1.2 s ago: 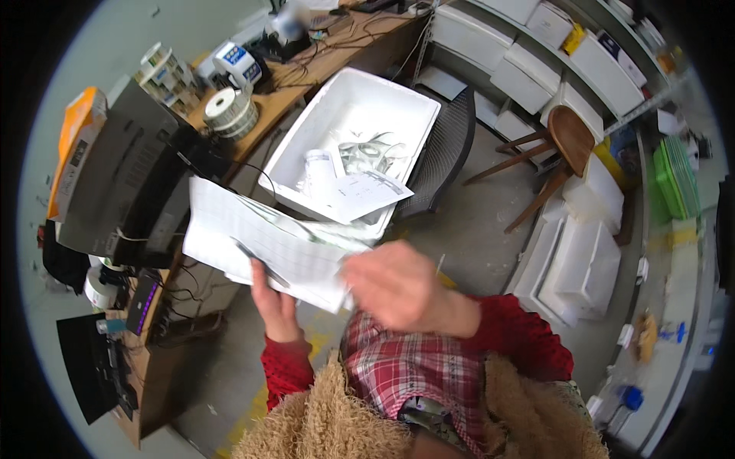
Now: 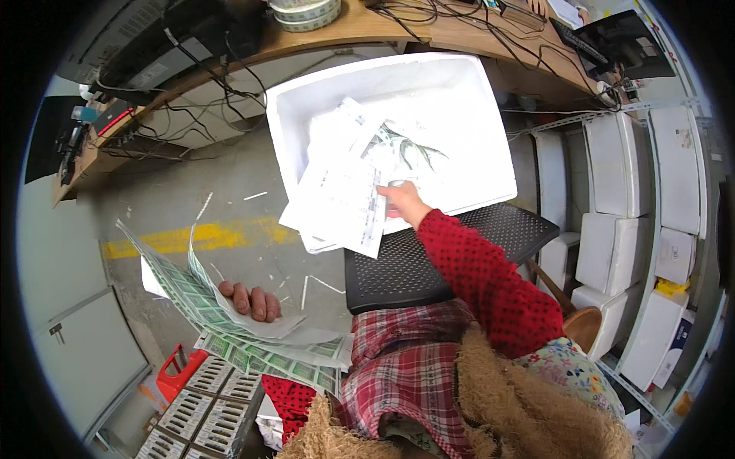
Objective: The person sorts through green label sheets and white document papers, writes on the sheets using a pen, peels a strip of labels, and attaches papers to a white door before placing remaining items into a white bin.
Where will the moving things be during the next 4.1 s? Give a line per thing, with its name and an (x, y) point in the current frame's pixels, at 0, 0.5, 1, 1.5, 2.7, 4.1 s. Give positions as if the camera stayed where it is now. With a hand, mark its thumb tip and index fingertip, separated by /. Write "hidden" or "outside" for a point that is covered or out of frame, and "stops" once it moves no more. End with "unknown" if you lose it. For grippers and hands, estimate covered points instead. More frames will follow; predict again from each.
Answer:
stack of green label sheets: (235, 321) (295, 290) (301, 310) (307, 312) (305, 308) (320, 305)
white printed document paper: (339, 207) (429, 103) (384, 100) (375, 125) stops
curled white and green label strip: (402, 149) (402, 149) (402, 149) (402, 149) (402, 149) (358, 187)
left hand: (215, 302)/(227, 284) (261, 266)/(276, 239) (270, 270)/(283, 259) (266, 272)/(277, 263) (266, 271)/(278, 254) (267, 283)/(275, 255)
right hand: (379, 187)/(383, 188) (462, 118)/(474, 109) (407, 154)/(404, 145) (415, 191)/(405, 173) (398, 174)/(396, 172) (364, 156)/(363, 159)

